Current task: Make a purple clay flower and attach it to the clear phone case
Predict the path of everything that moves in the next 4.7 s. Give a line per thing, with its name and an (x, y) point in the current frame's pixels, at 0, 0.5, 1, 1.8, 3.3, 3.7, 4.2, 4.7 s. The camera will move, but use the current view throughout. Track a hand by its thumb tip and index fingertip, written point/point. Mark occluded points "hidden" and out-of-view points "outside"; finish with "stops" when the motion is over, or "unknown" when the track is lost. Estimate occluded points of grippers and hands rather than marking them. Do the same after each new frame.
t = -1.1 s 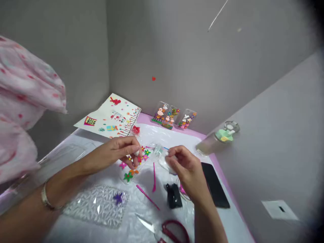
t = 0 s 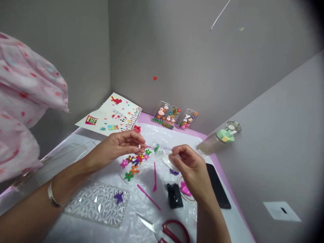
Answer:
left hand: (142, 149)/(143, 143) (140, 144)/(143, 144) (142, 147)/(143, 143) (142, 148)/(142, 146) (116, 189)/(123, 191) (121, 197)/(115, 201) (117, 194)/(120, 198) (117, 195)/(120, 199)

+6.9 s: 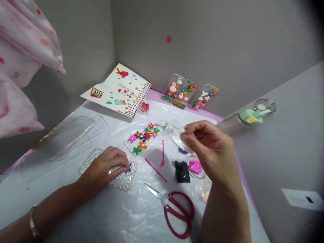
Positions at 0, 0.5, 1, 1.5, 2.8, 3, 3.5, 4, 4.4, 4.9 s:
purple clay flower: (128, 168) (128, 168) (128, 168) (127, 168) (156, 164) (155, 166) (151, 162) (150, 164) (150, 165) (150, 161)
small plastic bag of white clay: (178, 139) (169, 149) (159, 158) (155, 160) (157, 153) stops
left hand: (126, 166)/(128, 170) (121, 162)/(126, 161) (125, 162)/(124, 167) (124, 162)/(125, 168) (149, 164)/(153, 166) (149, 164)/(152, 166) (148, 161)/(148, 161) (149, 161)/(148, 161) (149, 161)/(148, 160) (147, 163)/(147, 160)
right hand: (183, 135)/(186, 136) (174, 145)/(174, 145) (166, 160)/(163, 157) (153, 171)/(152, 172) (154, 169)/(158, 160) (151, 171)/(157, 162) (150, 170)/(156, 159) (150, 168)/(153, 160) (153, 166)/(153, 164) (152, 165)/(153, 165)

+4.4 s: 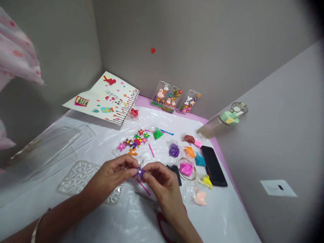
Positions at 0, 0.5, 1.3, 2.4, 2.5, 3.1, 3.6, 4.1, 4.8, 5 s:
left hand: (138, 168)/(138, 168) (137, 171)/(137, 168) (136, 171)/(137, 171) (138, 173)/(140, 173) (138, 173)/(139, 173) (137, 174)/(139, 175) (137, 174)/(139, 175) (138, 174)/(139, 172) (138, 176)/(141, 176) (138, 176)/(138, 176)
right hand: (142, 174)/(142, 171) (141, 172)/(142, 172) (141, 173)/(140, 173) (145, 171)/(145, 173) (144, 171)/(145, 173) (142, 177)/(142, 177) (142, 177)/(143, 174) (140, 177)/(143, 170) stops

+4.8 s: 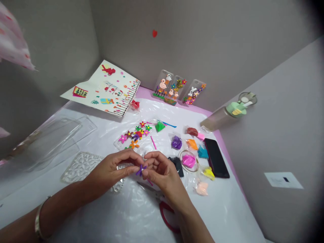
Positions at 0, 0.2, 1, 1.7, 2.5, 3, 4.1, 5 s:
purple clay flower: (141, 170) (141, 169) (141, 165) (142, 164) (142, 166) (144, 168) (142, 165) (142, 161)
left hand: (140, 168)/(143, 167) (140, 168)/(140, 168) (139, 163)/(139, 162) (139, 164)/(139, 159) (139, 162)/(140, 164) (142, 168)/(139, 164) (140, 162)/(138, 157) (140, 161)/(139, 158)
right hand: (140, 172)/(145, 159) (141, 170)/(144, 159) (143, 166)/(144, 165) (144, 165)/(145, 164) (146, 161)/(145, 163) (147, 162)/(149, 163) (146, 161)/(146, 162) (140, 167)/(143, 158)

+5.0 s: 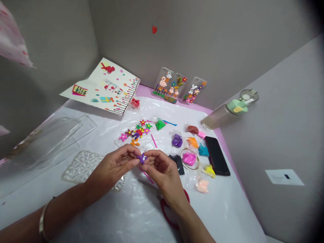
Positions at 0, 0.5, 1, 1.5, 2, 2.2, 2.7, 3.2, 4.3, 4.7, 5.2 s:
left hand: (141, 159)/(140, 156) (141, 159)/(140, 158) (142, 163)/(140, 159) (142, 164)/(141, 162) (140, 160)/(138, 158) (142, 161)/(138, 160) (143, 160)/(142, 160) (141, 156)/(140, 160) (141, 159)/(139, 164) stops
right hand: (141, 165)/(143, 156) (144, 163)/(143, 158) (144, 163)/(146, 162) (145, 164)/(145, 163) (145, 162)/(149, 163) (140, 167)/(145, 165) (143, 165)/(145, 158) (140, 167)/(145, 158) (139, 166)/(142, 164) stops

